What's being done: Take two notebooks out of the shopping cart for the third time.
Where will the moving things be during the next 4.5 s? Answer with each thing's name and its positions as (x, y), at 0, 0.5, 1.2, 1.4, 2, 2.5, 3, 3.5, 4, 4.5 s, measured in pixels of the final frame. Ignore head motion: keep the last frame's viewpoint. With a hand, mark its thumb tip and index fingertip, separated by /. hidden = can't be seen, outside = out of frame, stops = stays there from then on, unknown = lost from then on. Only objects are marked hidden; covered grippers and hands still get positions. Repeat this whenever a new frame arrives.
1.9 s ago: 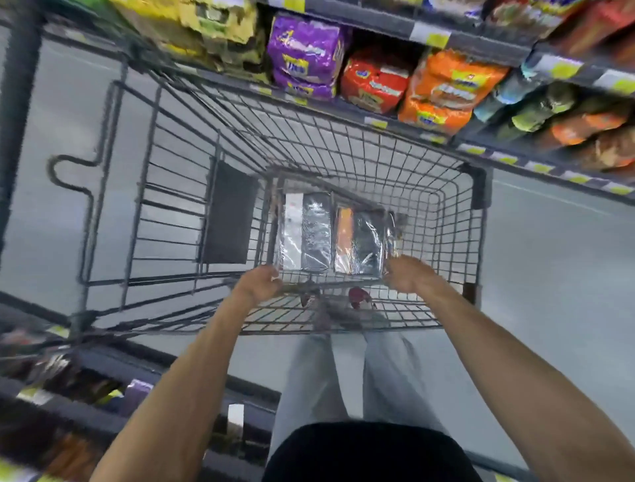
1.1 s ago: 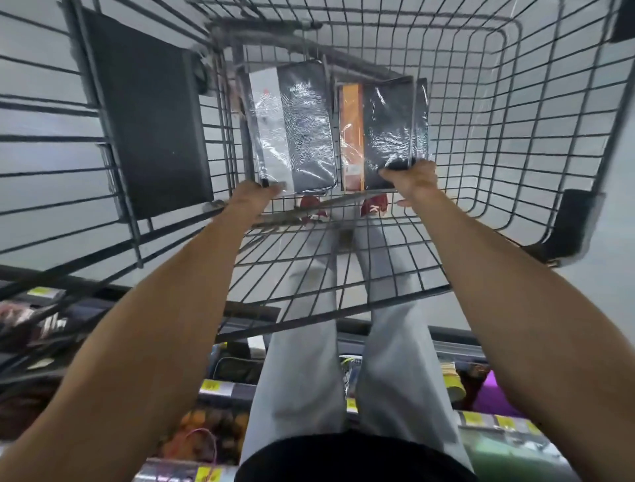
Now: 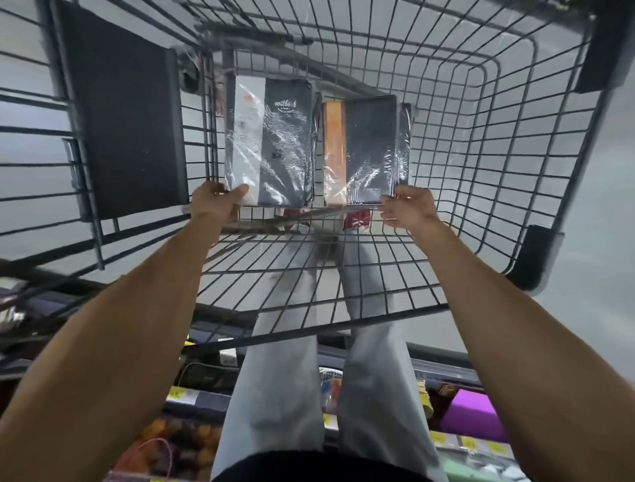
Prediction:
black notebook with white band: (271, 142) (269, 158) outside hidden hidden hidden outside outside outside outside
black notebook with orange band: (360, 151) (370, 160) hidden hidden hidden hidden hidden outside outside outside
left hand: (252, 183)/(225, 187) (237, 201)/(224, 185) outside unknown
right hand: (381, 201)/(393, 192) (392, 198)/(390, 201) outside unknown

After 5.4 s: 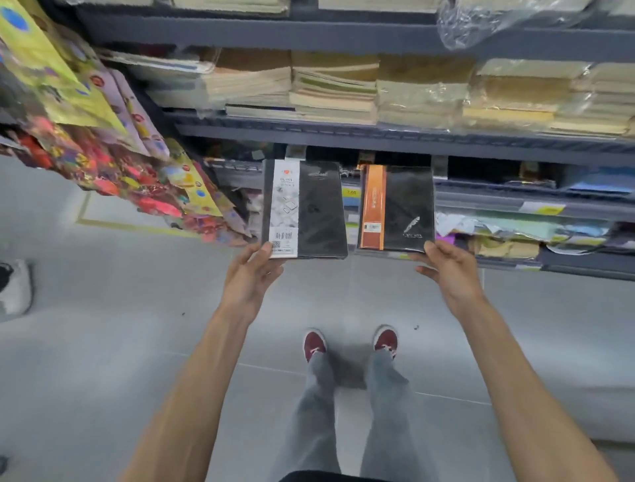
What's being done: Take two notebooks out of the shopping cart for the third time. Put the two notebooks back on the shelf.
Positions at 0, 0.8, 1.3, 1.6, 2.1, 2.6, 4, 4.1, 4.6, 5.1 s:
black notebook with white band: (304, 209) (310, 169) (309, 163) (310, 159) (309, 156) (309, 154) (311, 156) (311, 156) hidden hidden
black notebook with orange band: (397, 209) (386, 181) (384, 170) (383, 165) (386, 162) (385, 161) (387, 165) stops
left hand: (270, 246)/(269, 242) (282, 189)/(284, 192) (290, 188)/(278, 175) (292, 177)/(276, 173) (289, 166)/(274, 162) (290, 159)/(273, 161) (295, 190)/(291, 174) (299, 186)/(295, 169) (361, 132)/(358, 111) (577, 88)/(569, 58)
right hand: (426, 246)/(420, 245) (400, 210)/(416, 203) (389, 198)/(408, 193) (386, 186)/(408, 185) (393, 178)/(409, 177) (391, 170)/(409, 173) (394, 202)/(405, 191) (396, 200)/(409, 187) (457, 173)/(477, 150) outside

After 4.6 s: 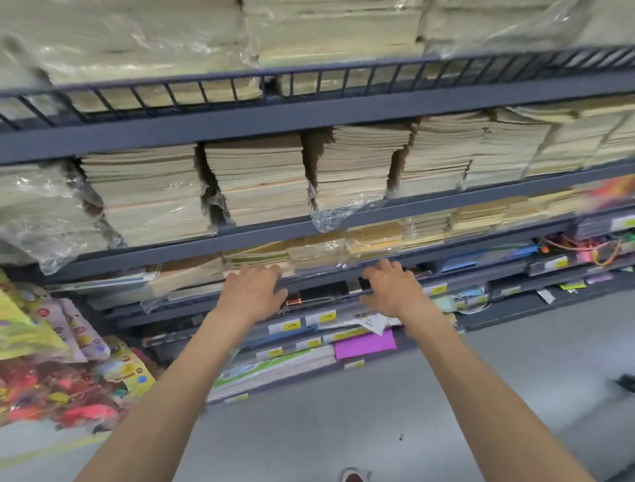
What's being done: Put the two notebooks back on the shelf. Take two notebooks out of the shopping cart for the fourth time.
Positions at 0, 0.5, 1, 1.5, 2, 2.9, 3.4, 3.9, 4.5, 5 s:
left hand: (286, 288)/(279, 272) (395, 243)/(386, 227) (591, 230)/(571, 214) outside outside outside outside outside outside outside
right hand: (361, 295)/(367, 275) (472, 283)/(482, 261) outside outside outside outside outside outside outside outside

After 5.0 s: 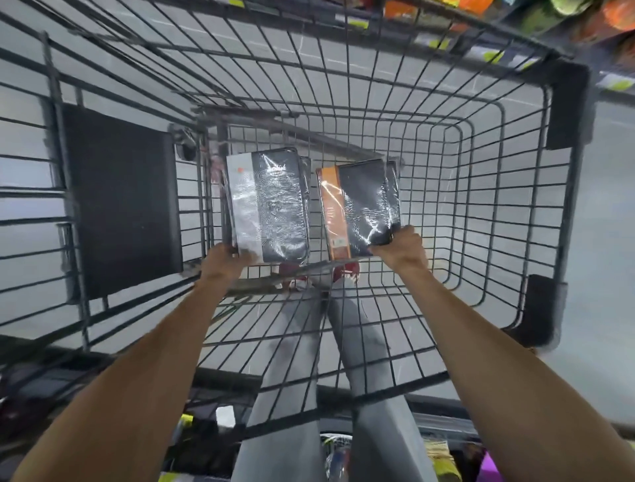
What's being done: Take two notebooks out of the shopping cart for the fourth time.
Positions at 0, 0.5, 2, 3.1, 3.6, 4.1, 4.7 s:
black notebook with orange band: (355, 209) (354, 211) (550, 77) hidden hidden hidden outside
right hand: (363, 247)/(397, 236) (358, 245)/(384, 246) outside unknown

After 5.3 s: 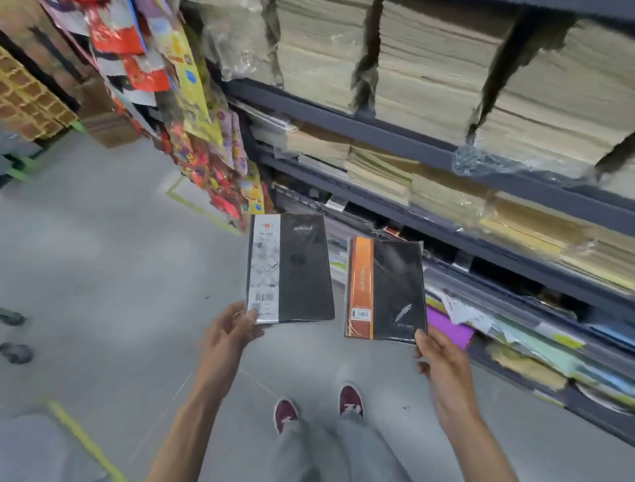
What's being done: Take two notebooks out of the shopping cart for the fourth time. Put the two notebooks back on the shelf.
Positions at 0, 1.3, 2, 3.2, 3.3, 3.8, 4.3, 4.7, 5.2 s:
black notebook with white band: (290, 268) (337, 222) (340, 214) (348, 206) (348, 206) (349, 205) (348, 204) (346, 206) hidden
black notebook with orange band: (386, 290) (395, 250) (400, 241) (407, 232) (408, 232) (409, 232) (408, 231) (410, 238) (410, 238)
left hand: (258, 313)/(259, 306) (313, 243)/(311, 216) (321, 227)/(309, 217) (333, 206)/(319, 198) (333, 205)/(319, 198) (333, 203)/(320, 195) (324, 204)/(317, 195) (315, 219)/(316, 207) (365, 216)/(367, 203)
right hand: (415, 335)/(410, 329) (387, 281)/(412, 276) (399, 264)/(417, 268) (412, 244)/(427, 249) (413, 244)/(429, 248) (414, 243)/(430, 249) (413, 248)/(430, 251) (398, 270)/(415, 262) (437, 279)/(464, 268)

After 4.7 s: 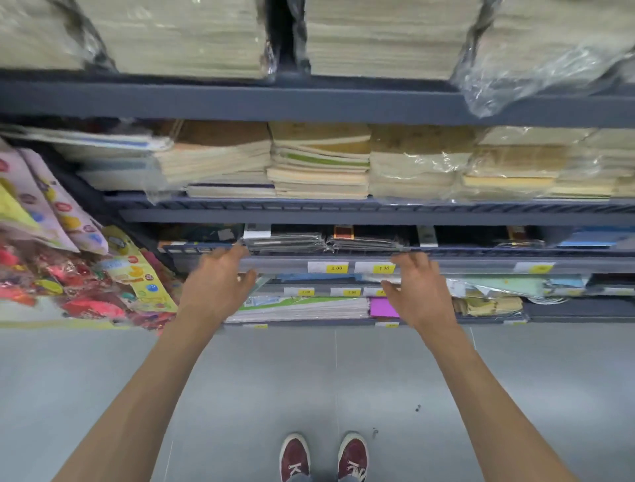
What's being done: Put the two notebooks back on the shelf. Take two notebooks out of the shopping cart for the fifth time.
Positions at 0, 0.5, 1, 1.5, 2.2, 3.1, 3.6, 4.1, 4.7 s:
left hand: (251, 269)/(243, 252) (346, 234)/(331, 216) outside outside outside outside outside outside outside
right hand: (386, 282)/(396, 263) (477, 276)/(487, 246) outside outside outside outside outside outside outside

